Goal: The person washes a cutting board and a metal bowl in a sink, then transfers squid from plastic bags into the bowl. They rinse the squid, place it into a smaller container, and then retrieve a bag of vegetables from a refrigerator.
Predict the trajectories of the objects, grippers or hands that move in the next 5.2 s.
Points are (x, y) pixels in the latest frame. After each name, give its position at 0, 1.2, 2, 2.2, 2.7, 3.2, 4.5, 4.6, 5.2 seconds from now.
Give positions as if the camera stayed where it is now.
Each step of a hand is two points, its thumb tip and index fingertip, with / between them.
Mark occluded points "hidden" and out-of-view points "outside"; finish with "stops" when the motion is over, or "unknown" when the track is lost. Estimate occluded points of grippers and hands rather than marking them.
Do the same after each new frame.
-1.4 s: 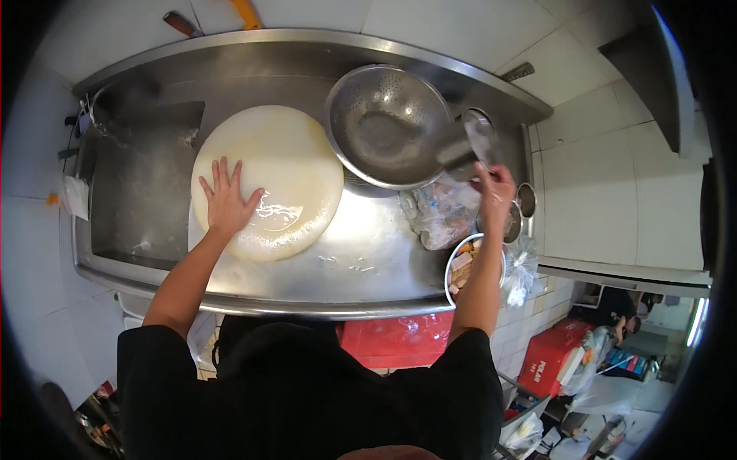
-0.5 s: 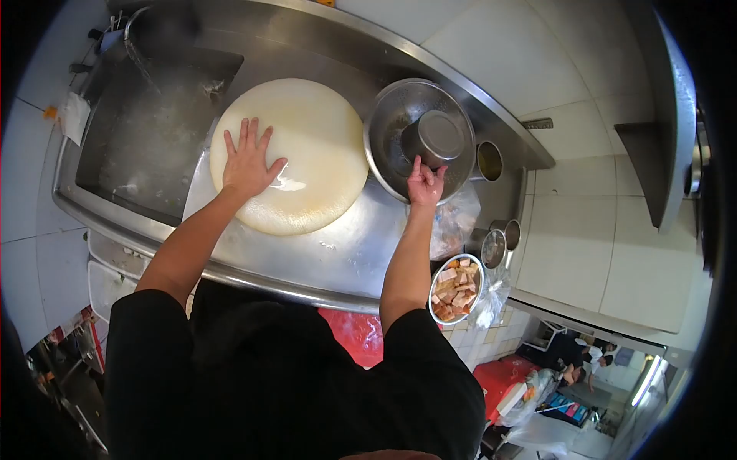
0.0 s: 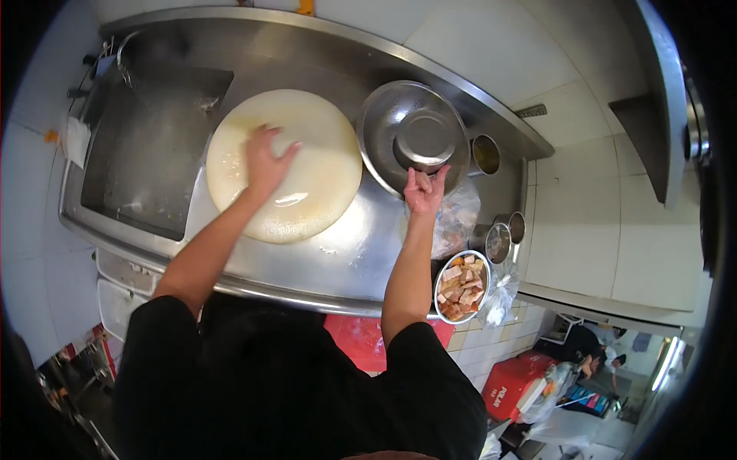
small round steel container: (423, 141) (440, 142) (407, 176) (388, 183) (382, 183) (436, 219) (168, 180) (167, 177) (171, 148)
clear plastic bag of squid: hidden hidden hidden hidden hidden hidden (138, 205) (145, 205) (153, 203)
left hand: (308, 150)/(291, 125) (452, 129)/(431, 115) (368, 201)/(372, 199) (353, 205)/(354, 203) (342, 197)/(353, 198) (401, 130)/(400, 125) (138, 193)/(137, 191) (145, 198)/(144, 195) (145, 198)/(148, 203)
right hand: (451, 170)/(430, 165) (464, 154)/(422, 158) (447, 211)/(457, 186) (409, 192)/(412, 179) (390, 219)/(388, 221) (438, 235)/(442, 235) (164, 176)/(170, 172) (162, 170)/(169, 167) (178, 143)/(175, 139)

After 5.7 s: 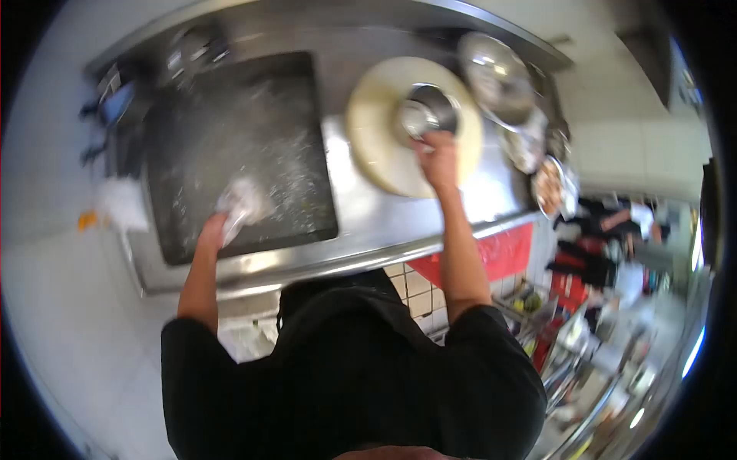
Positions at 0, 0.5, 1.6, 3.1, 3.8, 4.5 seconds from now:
clear plastic bag of squid: (240, 206) (283, 187) (535, 98) (496, 134) (488, 150) (488, 148)
large perforated steel bowl: (497, 78) (497, 78) (497, 78) (497, 78) (503, 93) (501, 92)
left hand: (227, 212)/(235, 209) (266, 185)/(273, 165) (533, 104)/(524, 83) (504, 126)/(498, 116) (493, 152)/(476, 143) (481, 138)/(480, 128)
right hand: (417, 144)/(423, 140) (357, 178)/(327, 188) (547, 98)/(542, 83) (510, 134)/(506, 130) (513, 145)/(519, 134) (504, 155)/(500, 148)

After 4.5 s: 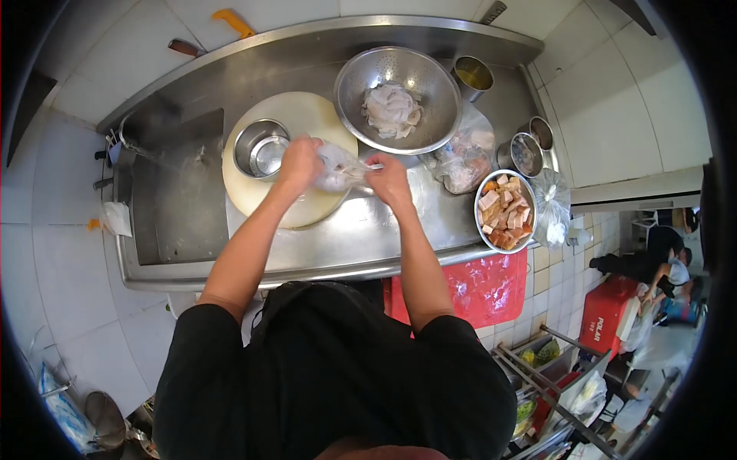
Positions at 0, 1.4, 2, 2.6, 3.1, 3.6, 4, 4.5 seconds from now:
clear plastic bag of squid: (337, 168) (399, 84) (376, 80) (370, 64) (395, 79) (197, 162) hidden hidden
left hand: (315, 159)/(318, 148) (380, 74)/(388, 68) (378, 72)/(373, 58) (360, 52)/(369, 49) (372, 69)/(389, 68) (198, 164)/(196, 149) (177, 345)/(170, 350) (171, 286)/(166, 282)
right hand: (370, 173)/(370, 165) (442, 35)/(431, 28) (381, 32)/(374, 31) (386, 101)/(391, 87) (423, 68)/(423, 61) (255, 151)/(253, 143) (202, 191)/(198, 183) (204, 188)/(204, 184)

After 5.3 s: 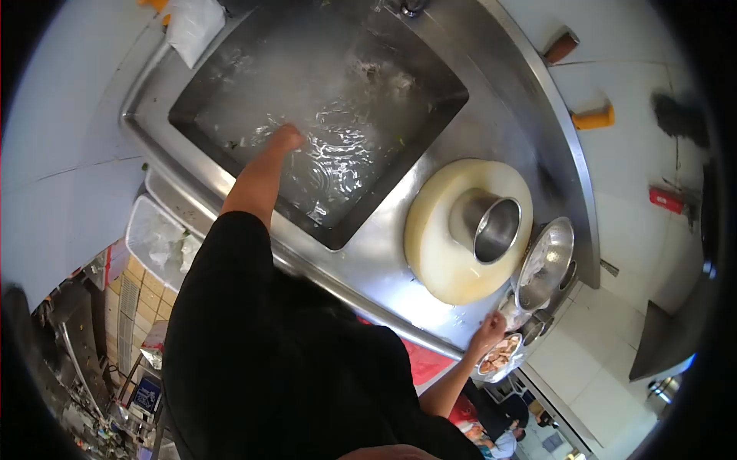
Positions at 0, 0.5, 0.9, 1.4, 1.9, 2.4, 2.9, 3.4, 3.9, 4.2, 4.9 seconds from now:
clear plastic bag of squid: hidden hidden (303, 152) (370, 185) (574, 334) (525, 344) (494, 345) (505, 335) (540, 327) (548, 314) (551, 295)
left hand: (299, 145)/(297, 135) (291, 153)/(288, 148) (298, 155)/(291, 149) (358, 165)/(360, 159) (592, 346)/(593, 325) (555, 276)/(553, 265) (520, 288)/(522, 283) (428, 283)/(434, 258) (544, 322)/(548, 314) (557, 308)/(554, 307) (566, 288)/(565, 283)
right hand: (490, 317)/(496, 313) (464, 309)/(466, 307) (465, 302)/(465, 303) (448, 298)/(447, 289) (557, 350)/(577, 305) (523, 365)/(531, 342) (496, 363)/(500, 341) (506, 352)/(509, 332) (538, 334)/(544, 316) (550, 331)/(559, 319) (557, 303)/(559, 295)

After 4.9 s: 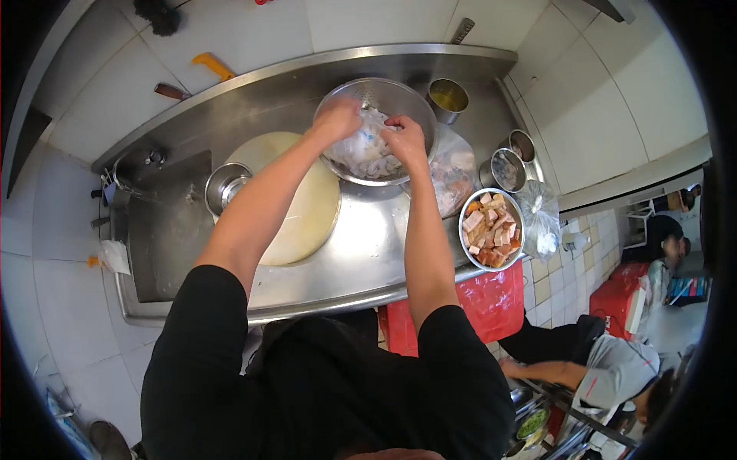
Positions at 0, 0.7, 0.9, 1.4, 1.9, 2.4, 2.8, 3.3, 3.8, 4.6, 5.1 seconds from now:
small round steel container: (228, 190) (228, 190) (228, 190) (228, 190) (228, 190) (228, 190) (228, 190) (228, 190) (228, 190) (204, 206) (144, 196)
clear plastic bag of squid: (364, 140) (371, 112) (369, 122) (363, 117) (365, 110) (365, 103) (352, 102) (195, 226) hidden hidden hidden
handful of white squid pieces: hidden hidden hidden hidden hidden hidden hidden hidden hidden (297, 148) (311, 182)
left hand: (354, 118)/(354, 117) (354, 81)/(362, 73) (358, 87)/(361, 83) (358, 102)/(357, 105) (351, 72)/(356, 74) (355, 69)/(364, 76) (323, 71)/(339, 70) (173, 226)/(182, 219) (173, 382)/(167, 384) (206, 232)/(196, 229) (149, 202)/(143, 204)
right hand: (386, 133)/(389, 125) (400, 147)/(393, 132) (394, 137)/(392, 128) (387, 102)/(378, 97) (391, 80)/(383, 78) (390, 77)/(383, 79) (382, 86)/(378, 84) (372, 144)/(360, 135) (402, 130)/(397, 126) (291, 128)/(290, 119) (303, 157)/(302, 149)

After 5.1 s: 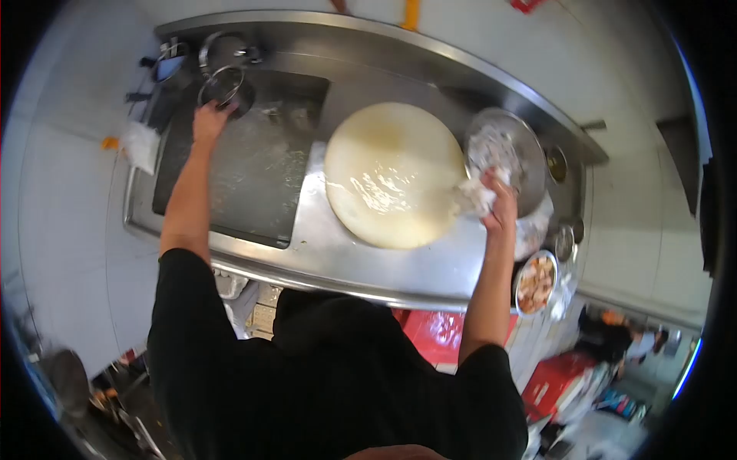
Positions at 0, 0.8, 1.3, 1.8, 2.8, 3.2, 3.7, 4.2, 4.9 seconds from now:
small round steel container: (226, 93) (427, 198) (438, 199) (434, 198) (438, 199) (439, 199) (439, 199) (440, 199) (441, 242)
handful of white squid pieces: (473, 198) (439, 183) (443, 205) (443, 205) hidden hidden hidden hidden hidden
handful of white squid pieces: hidden hidden hidden hidden hidden hidden hidden (509, 179) (454, 306)
left hand: (236, 105)/(223, 103) (421, 230)/(413, 218) (425, 233)/(421, 192) (421, 231)/(412, 189) (425, 236)/(417, 191) (426, 234)/(417, 191) (423, 231)/(418, 192) (423, 233)/(419, 194) (423, 277)/(419, 263)
right hand: (488, 177)/(487, 168) (441, 191)/(444, 179) (479, 187)/(493, 174) (512, 187)/(519, 177) (448, 210)/(448, 187) (493, 153)/(494, 145) (504, 155)/(504, 150) (523, 170)/(525, 163) (440, 310)/(466, 297)

